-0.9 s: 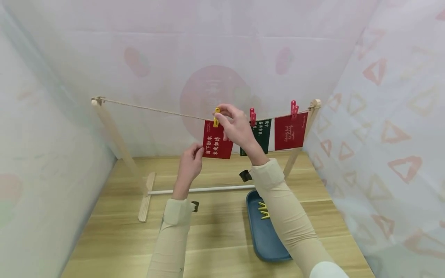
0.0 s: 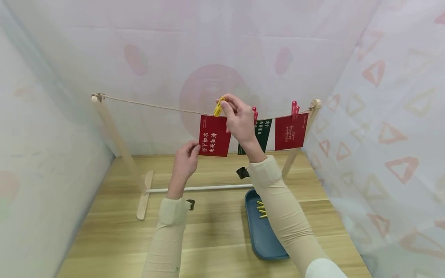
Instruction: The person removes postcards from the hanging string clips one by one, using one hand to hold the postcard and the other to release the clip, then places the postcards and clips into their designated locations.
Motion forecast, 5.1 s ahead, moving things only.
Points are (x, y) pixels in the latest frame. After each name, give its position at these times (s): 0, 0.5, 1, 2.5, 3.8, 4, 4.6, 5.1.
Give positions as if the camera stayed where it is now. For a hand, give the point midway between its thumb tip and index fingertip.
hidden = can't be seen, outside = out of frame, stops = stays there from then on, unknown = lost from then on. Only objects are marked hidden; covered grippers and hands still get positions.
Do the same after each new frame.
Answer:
red postcard with white Chinese text: (215, 136) (211, 139) (207, 142) (195, 165) (177, 192) (175, 198) (173, 208) (173, 215)
yellow clothespin: (219, 107) (222, 105) (228, 113) (240, 152) (251, 189) (254, 197) (256, 210) (258, 216)
left hand: (195, 145) (192, 148) (186, 151) (174, 174) (159, 200) (157, 206) (153, 216) (154, 221)
right hand: (214, 102) (216, 103) (222, 110) (233, 150) (242, 191) (244, 199) (247, 213) (249, 219)

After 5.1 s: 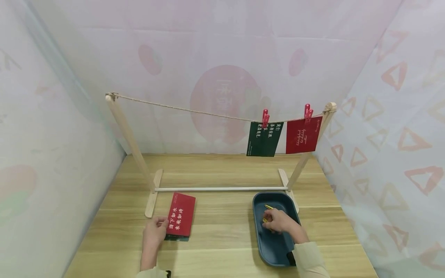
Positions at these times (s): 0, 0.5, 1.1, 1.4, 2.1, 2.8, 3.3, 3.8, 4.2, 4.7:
yellow clothespin: (266, 220) (267, 222) (267, 222) (268, 223) (268, 224) (273, 227) stops
left hand: (162, 219) (161, 222) (159, 224) (158, 225) (156, 225) (155, 213) (161, 206) (165, 197) (169, 188) (180, 180)
right hand: (256, 222) (258, 223) (258, 224) (260, 224) (260, 222) (264, 207) (265, 190) (265, 174) (265, 160) (269, 142)

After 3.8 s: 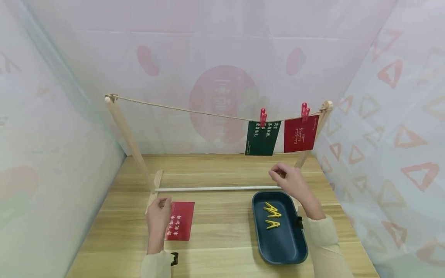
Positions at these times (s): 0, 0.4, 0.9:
left hand: (165, 197) (168, 188) (180, 180)
right hand: (264, 173) (263, 159) (267, 141)

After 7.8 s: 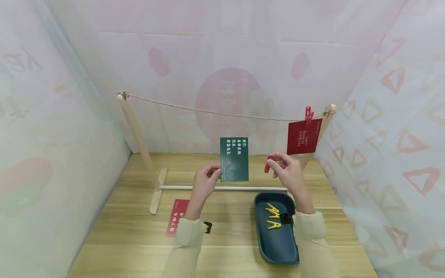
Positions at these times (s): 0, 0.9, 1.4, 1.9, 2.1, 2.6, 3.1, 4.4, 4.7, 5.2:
dark green postcard with three lines of text: (234, 159) (220, 176) (213, 187) (202, 199) (200, 201) (192, 205) (187, 210) (182, 215) stops
red clothespin: (268, 164) (265, 180) (267, 194) (271, 212) (272, 218) (272, 228) (272, 232) (272, 236) (277, 236) (277, 236)
left hand: (216, 168) (202, 184) (195, 194) (184, 205) (182, 208) (173, 211) (169, 215) (162, 220) stops
right hand: (262, 159) (257, 180) (256, 196) (261, 215) (263, 221) (263, 231) (264, 233) (267, 230) (269, 225) (271, 223)

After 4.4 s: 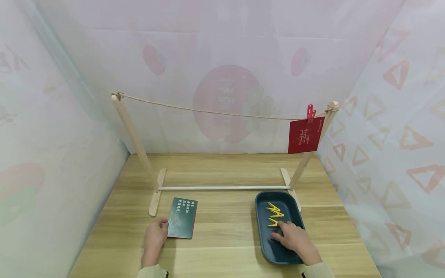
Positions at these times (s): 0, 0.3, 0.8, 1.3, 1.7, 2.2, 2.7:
left hand: (162, 221) (161, 223) (162, 220) (169, 211) (183, 202) (197, 192) (206, 184)
right hand: (268, 230) (271, 225) (272, 223) (281, 198) (291, 179) (300, 157) (303, 143)

